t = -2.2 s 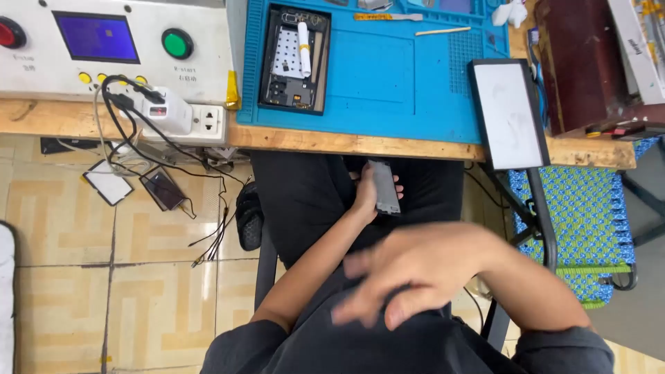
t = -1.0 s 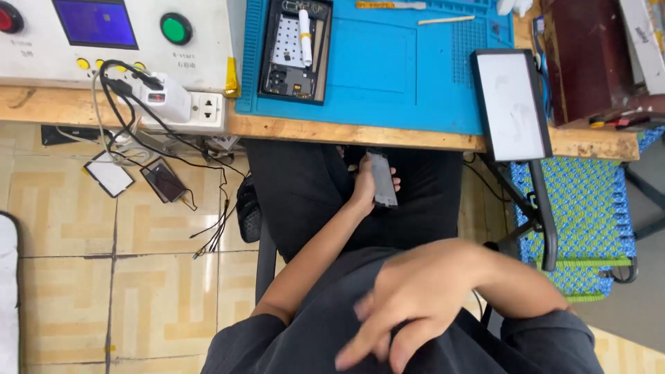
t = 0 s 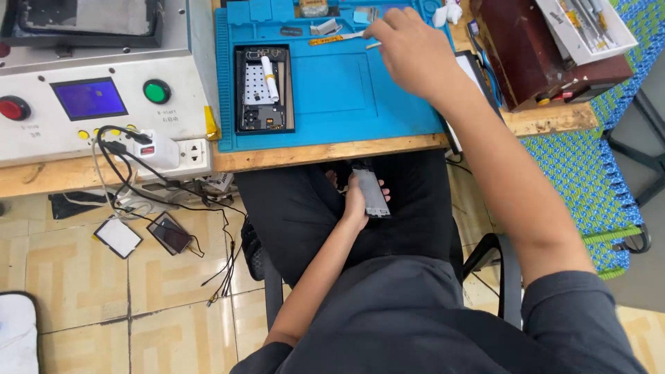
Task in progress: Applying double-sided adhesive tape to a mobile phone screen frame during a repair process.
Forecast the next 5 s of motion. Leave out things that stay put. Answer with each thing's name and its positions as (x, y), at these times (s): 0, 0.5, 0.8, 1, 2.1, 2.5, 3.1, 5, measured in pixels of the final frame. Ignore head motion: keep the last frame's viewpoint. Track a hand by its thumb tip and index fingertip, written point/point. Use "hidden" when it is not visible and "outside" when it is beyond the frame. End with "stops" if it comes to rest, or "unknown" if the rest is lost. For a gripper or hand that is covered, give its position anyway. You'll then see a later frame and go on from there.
phone screen frame with grey metal plate: (371, 193) (372, 191) (369, 191) (371, 193) (348, 232) (327, 229) (361, 120) (383, 75)
yellow-handled blade tool: (335, 39) (335, 39) (335, 39) (335, 39) (329, 31) (326, 28) hidden hidden
left hand: (354, 172)/(381, 178) (353, 171)/(381, 176) (356, 173)/(358, 171) (355, 171)/(373, 174) (333, 195)/(364, 192) (320, 188)/(353, 192) (405, 60)/(383, 38) (404, 98)/(380, 51)
right hand: (380, 48)/(364, 42) (383, 33)/(372, 24) unknown

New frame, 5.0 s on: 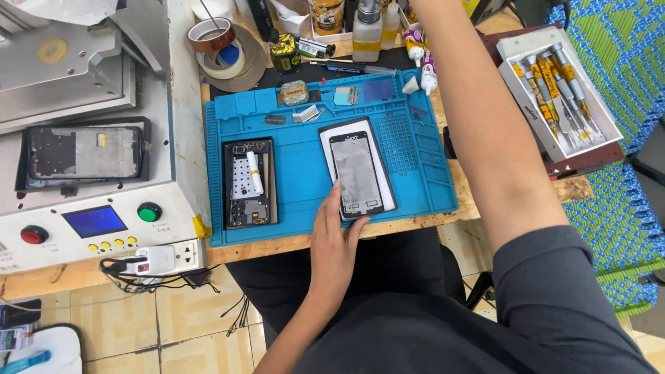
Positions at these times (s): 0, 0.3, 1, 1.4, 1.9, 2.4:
orange patterned screwdriver: (470, 173) (470, 173) (470, 173) (470, 173) (465, 158) (596, 113)
left hand: (367, 219)/(338, 186) (287, 298)/(299, 291) (278, 361)/(274, 359) (275, 365)/(270, 361) (400, 274)/(403, 264) (372, 285)/(367, 293)

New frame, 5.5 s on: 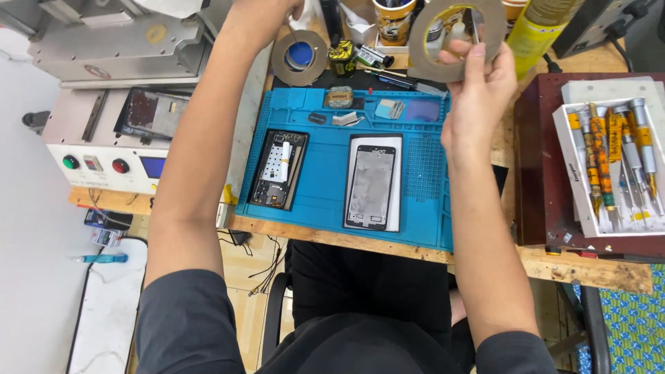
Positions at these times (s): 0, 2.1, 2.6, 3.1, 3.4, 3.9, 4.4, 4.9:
phone screen frame with grey metal plate: (371, 186) (374, 189) (371, 187) (331, 130) (309, 133) (361, 214) (377, 198) (377, 198)
white tray with black rim: (374, 181) (374, 185) (370, 188) (370, 188) (361, 187) (382, 132) (386, 141) (386, 141)
brown double-sided tape roll with yellow core: (457, 37) hidden hidden hidden (403, 161) (427, 101) (416, 103) (361, 302)
left hand: (275, 26)/(292, 17) (369, 215)/(386, 154) (354, 205)/(379, 162) (299, 130)/(331, 114) (266, 148)/(302, 108) (340, 238)/(339, 206) (358, 227)/(349, 182) (325, 298)/(342, 310)

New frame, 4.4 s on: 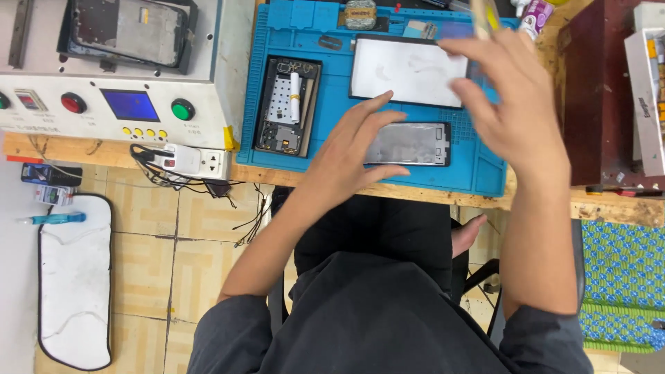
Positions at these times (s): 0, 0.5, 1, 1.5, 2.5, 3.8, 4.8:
brown double-sided tape roll with yellow core: (484, 19) (401, 261) (415, 295) (401, 292) (382, 292) (328, 268) (333, 281)
metal scissors: hidden hidden hidden hidden hidden (534, 249) (384, 225)
left hand: (405, 179)/(399, 123) (371, 259)/(387, 269) (386, 313)/(414, 290) (370, 293)/(375, 285) (355, 289)/(361, 280) (317, 238)/(318, 235) (306, 254)/(311, 251)
right hand: (449, 90)/(445, 52) (434, 246)/(418, 244) (431, 277)/(430, 265) (409, 287)/(413, 280) (400, 274)/(396, 269) (485, 305)/(486, 301) (373, 236)/(373, 235)

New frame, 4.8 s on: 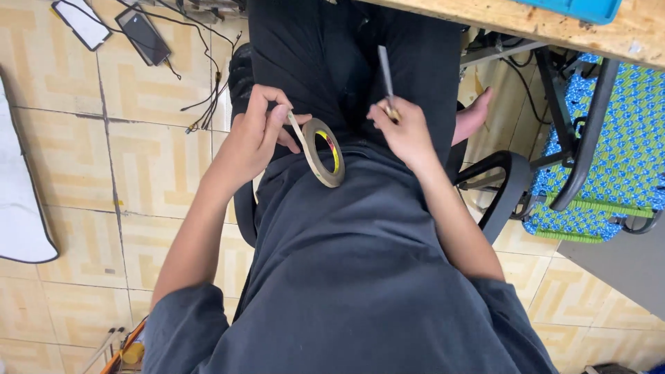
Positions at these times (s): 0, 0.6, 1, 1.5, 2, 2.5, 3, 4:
brown double-sided tape roll with yellow core: (323, 153) (331, 159) (343, 165) (341, 148) (339, 145) (339, 140) (310, 136) (290, 141)
metal scissors: (389, 91) (337, 76) (577, 130) (478, 128) (417, 112) (368, 94) (427, 116) (368, 92)
black tweezers with yellow end: hidden hidden (447, 156) (373, 133) (354, 119) (377, 133) (399, 147) (344, 122)
left hand: (284, 109)/(291, 106) (282, 110)/(289, 110) (328, 136)/(315, 117) (339, 130)/(335, 103) (342, 124)/(333, 100) (345, 117)/(332, 92) (310, 111)/(283, 85) (292, 123)/(271, 92)
right hand: (372, 106)/(371, 106) (353, 86)/(358, 81) (495, 123)/(504, 123) (422, 105)/(424, 114) (386, 115)/(395, 125) (358, 119)/(357, 108) (406, 127)/(399, 126) (348, 107)/(366, 111)

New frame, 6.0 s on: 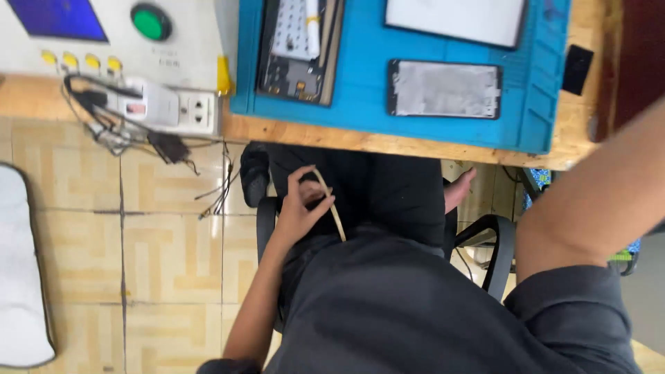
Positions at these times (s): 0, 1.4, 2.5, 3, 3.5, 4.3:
brown double-sided tape roll with yellow core: (332, 210) (341, 239) (408, 148) hidden hidden hidden
metal scissors: hidden (376, 211) (552, 114) stops
strip of double-sided tape: hidden hidden (473, 168) (509, 99) (462, 75) (453, 69)
left hand: (333, 199)/(313, 165) (329, 189)/(334, 186) (425, 234)/(442, 160) (452, 171)/(456, 108) (454, 106)/(445, 92) (458, 90)/(442, 83)
right hand: (618, 257)/(602, 216) (388, 224)/(376, 210) (560, 129)/(552, 120) (538, 104)/(539, 100) (490, 74)/(498, 73) (479, 66)/(487, 63)

